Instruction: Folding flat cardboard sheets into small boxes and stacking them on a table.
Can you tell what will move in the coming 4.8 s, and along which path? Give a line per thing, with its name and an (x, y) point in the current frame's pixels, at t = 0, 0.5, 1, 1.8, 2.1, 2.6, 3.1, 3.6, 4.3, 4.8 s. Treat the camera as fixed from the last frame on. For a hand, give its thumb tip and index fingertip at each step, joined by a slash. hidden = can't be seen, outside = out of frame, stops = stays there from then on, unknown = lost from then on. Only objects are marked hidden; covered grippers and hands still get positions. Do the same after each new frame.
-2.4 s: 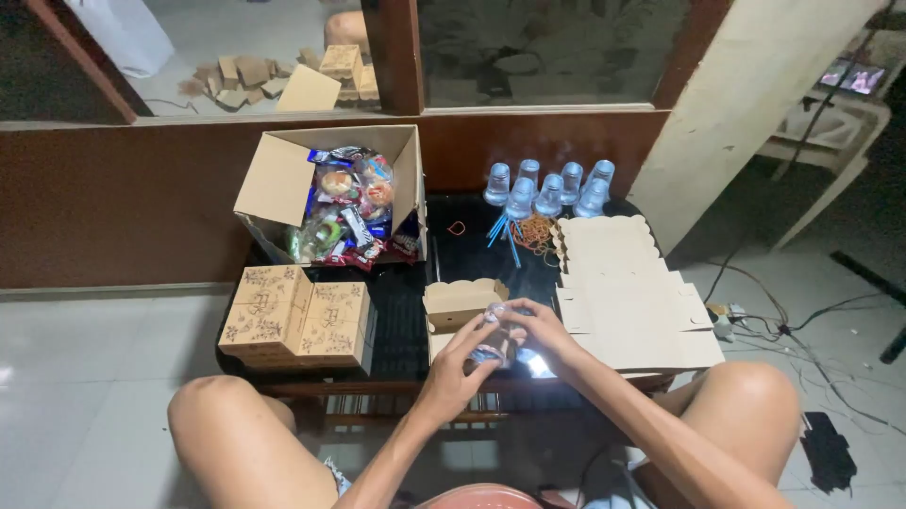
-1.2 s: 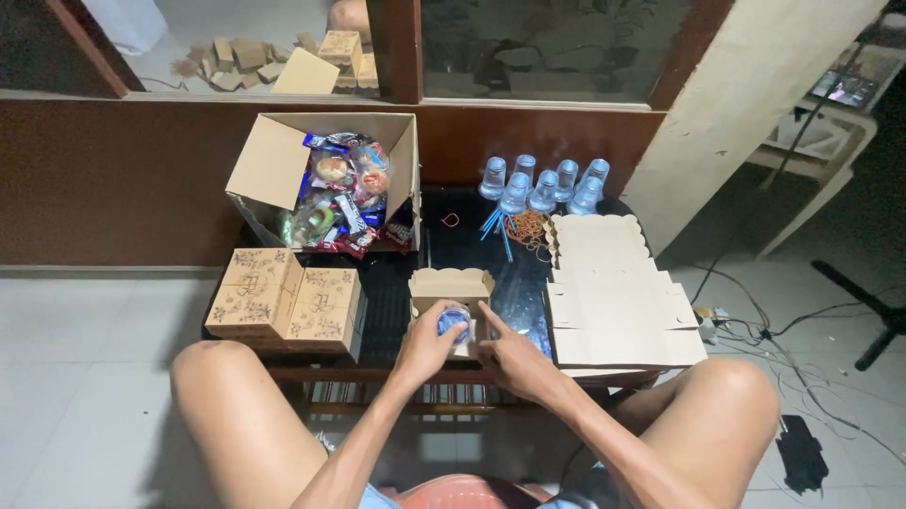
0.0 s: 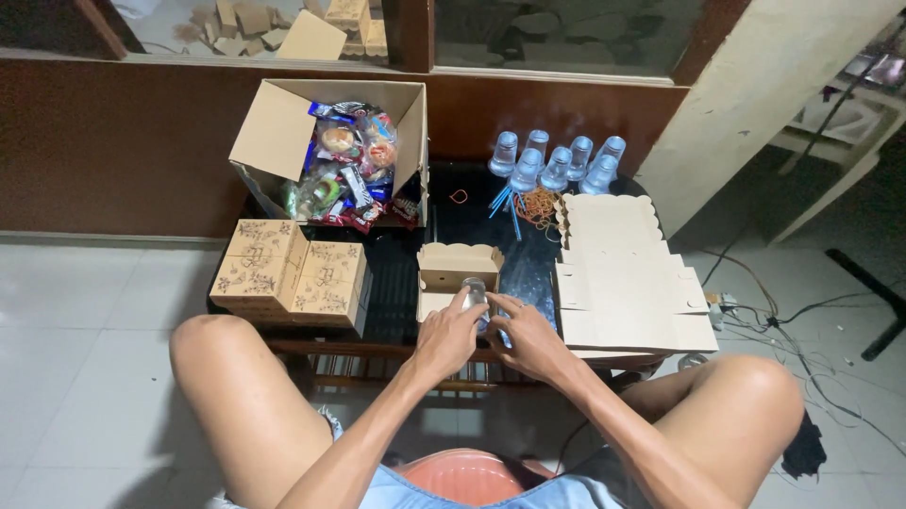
left hand: (473, 323)/(488, 310) (477, 316)/(469, 297) (477, 329)/(479, 303) (482, 329)/(487, 304) (485, 316)/(475, 289) (426, 297)/(430, 269) (435, 282)/(435, 267) (430, 278)/(437, 265) (395, 218)/(384, 224) (397, 214)/(391, 215)
right hand: (495, 339)/(495, 337) (486, 332)/(500, 322) (488, 335)/(495, 273) (490, 335)/(489, 290) (487, 331)/(491, 291) (475, 337)/(460, 299) (471, 333)/(468, 305) stops

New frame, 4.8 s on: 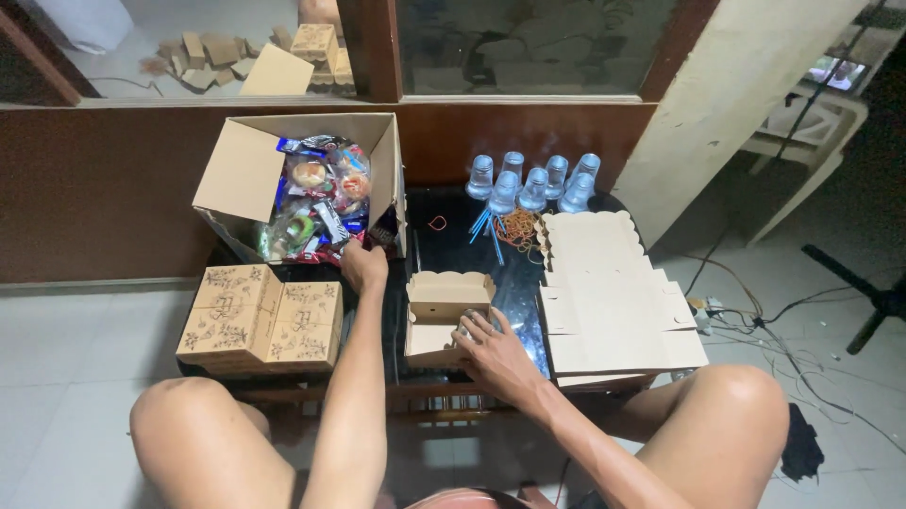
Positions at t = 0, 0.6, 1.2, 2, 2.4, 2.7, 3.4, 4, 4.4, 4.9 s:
red snack packet: (377, 240) (338, 226) (452, 328) (447, 329) (439, 327) (435, 339) (438, 337) (438, 337) (438, 337) hidden
bun in clear wrapper: (354, 185) (354, 185) (354, 185) (354, 185) (354, 185) (354, 185) (354, 185) (356, 178) (330, 157) (446, 339)
left hand: (374, 247)/(369, 247) (334, 234)/(330, 240) (438, 329)/(441, 321) (435, 325)/(436, 321) (422, 333)/(413, 306) (429, 337)/(425, 316) (384, 243)/(386, 250) (353, 208)/(360, 185) (330, 187)/(330, 163) (449, 362)/(449, 343)
right hand: (461, 364)/(452, 336) (466, 366)/(460, 339) (449, 338)/(454, 303) (454, 324)/(459, 324) (463, 330)/(464, 306) (469, 328)/(468, 314) (472, 347)/(468, 335) (470, 351)/(468, 340) (473, 348)/(470, 335) (482, 349)/(472, 295)

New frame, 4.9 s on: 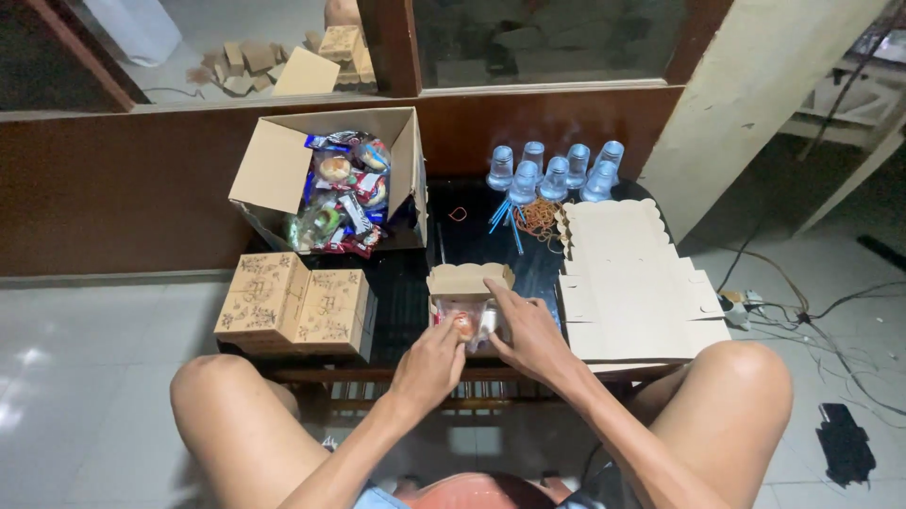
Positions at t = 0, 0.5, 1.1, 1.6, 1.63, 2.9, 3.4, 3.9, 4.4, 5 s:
left hand: (463, 346)/(464, 328) (470, 344)/(458, 315) (464, 363)/(457, 324) (449, 305)/(416, 275) (447, 303)/(415, 276) (440, 324)/(415, 309) (443, 324)/(430, 334) (441, 326)/(428, 330) (440, 323)/(426, 331) (437, 330)/(419, 333)
right hand: (494, 333)/(485, 281) (475, 357)/(463, 313) (474, 372)/(459, 325) (508, 284)/(516, 261) (511, 282)/(519, 263) (499, 321)/(520, 311) (501, 323)/(507, 332) (506, 335)/(513, 340) (498, 328)/(503, 335) (501, 339)/(511, 346)

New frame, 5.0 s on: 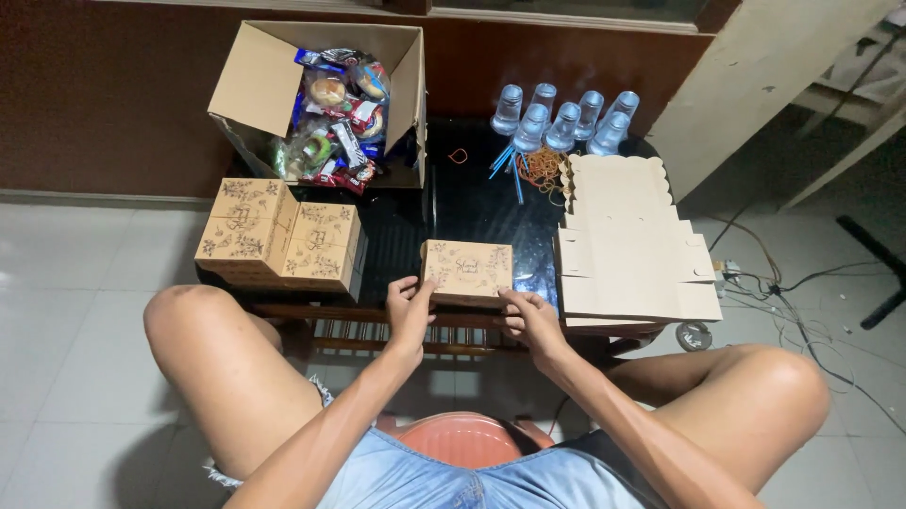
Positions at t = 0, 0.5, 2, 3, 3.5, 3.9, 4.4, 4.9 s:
small printed cardboard box: (467, 270) (469, 271) (482, 306) (458, 293) (465, 315) (470, 343) (458, 343) (462, 372)
rubber band: hidden hidden hidden hidden (573, 132) (506, 255) (495, 287) (496, 290)
left hand: (437, 278)/(416, 281) (445, 276)/(425, 251) (484, 298)/(461, 252) (437, 269)/(441, 261) (446, 272)/(456, 274) (466, 292)/(477, 285) (457, 291)/(475, 289) (477, 325)/(501, 311)
right hand: (501, 291)/(509, 299) (489, 295)/(509, 259) (493, 291)/(489, 296) (565, 161)/(560, 159) (577, 123)/(578, 127) (509, 252)/(507, 258) (492, 282)/(487, 296) (480, 302)/(485, 316)

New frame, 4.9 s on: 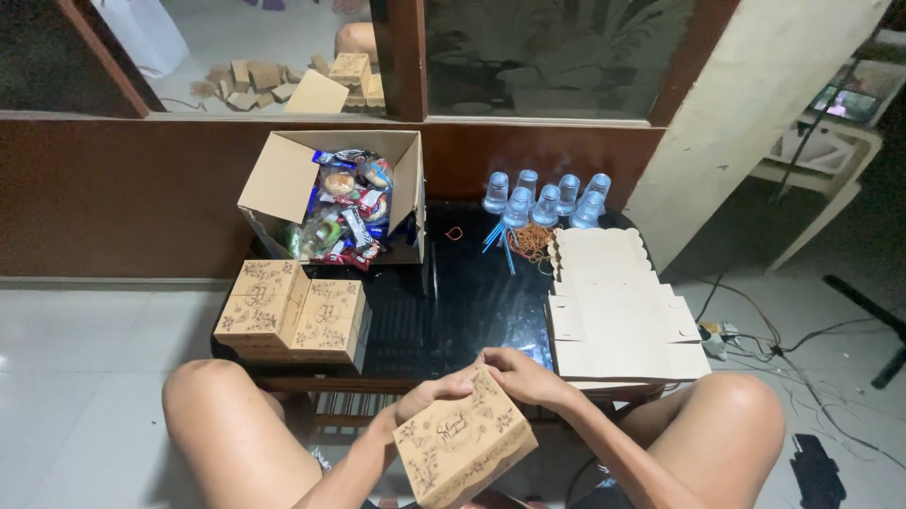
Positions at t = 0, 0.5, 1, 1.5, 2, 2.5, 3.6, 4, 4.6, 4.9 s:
small printed cardboard box: (463, 436) (466, 435) (463, 408) (435, 361) (441, 358) (475, 372) (510, 343) (524, 330) (488, 330) (477, 332)
rubber band: (492, 354) (493, 357) (483, 364) (479, 336) (456, 349) (476, 354) (509, 337) (524, 324) (489, 326) (478, 325)
left hand: (475, 386)/(498, 374) (482, 390)/(504, 382) (479, 370)/(450, 344) (434, 325)/(404, 309) (436, 327)/(405, 293) (468, 342)/(429, 305) (477, 345)/(481, 328) (489, 359)/(477, 334) (464, 344)/(455, 330) (457, 338)/(449, 325)
right hand: (478, 366)/(484, 380) (489, 342)/(517, 368) (480, 366)/(496, 373) (487, 343)/(497, 352) (466, 363)/(478, 370) (471, 349)/(478, 344) (511, 313)/(505, 324) (531, 303)/(529, 313) (511, 318)/(516, 326) (514, 317)/(524, 317)

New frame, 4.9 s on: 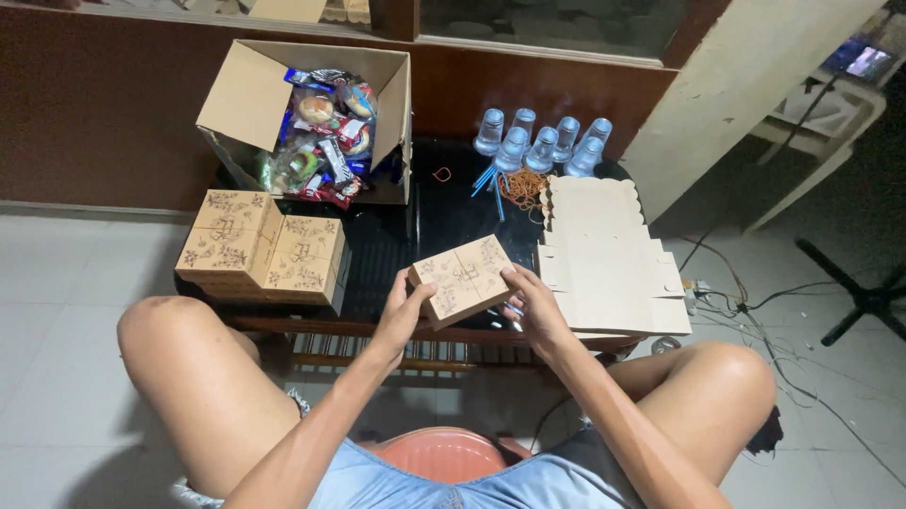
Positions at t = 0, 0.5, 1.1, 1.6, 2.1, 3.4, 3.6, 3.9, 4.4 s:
left hand: (442, 286)/(434, 271) (426, 275)/(413, 272) (438, 288)/(423, 250) (446, 295)/(442, 265) (433, 289)/(407, 259) (428, 283)/(415, 261) stops
right hand: (503, 266)/(512, 266) (482, 287)/(487, 286) (468, 289)/(470, 255) (455, 297)/(456, 265) (482, 286)/(503, 254) (458, 302)/(499, 259) (451, 310)/(498, 257) (457, 312)/(497, 258) (458, 321)/(497, 257)

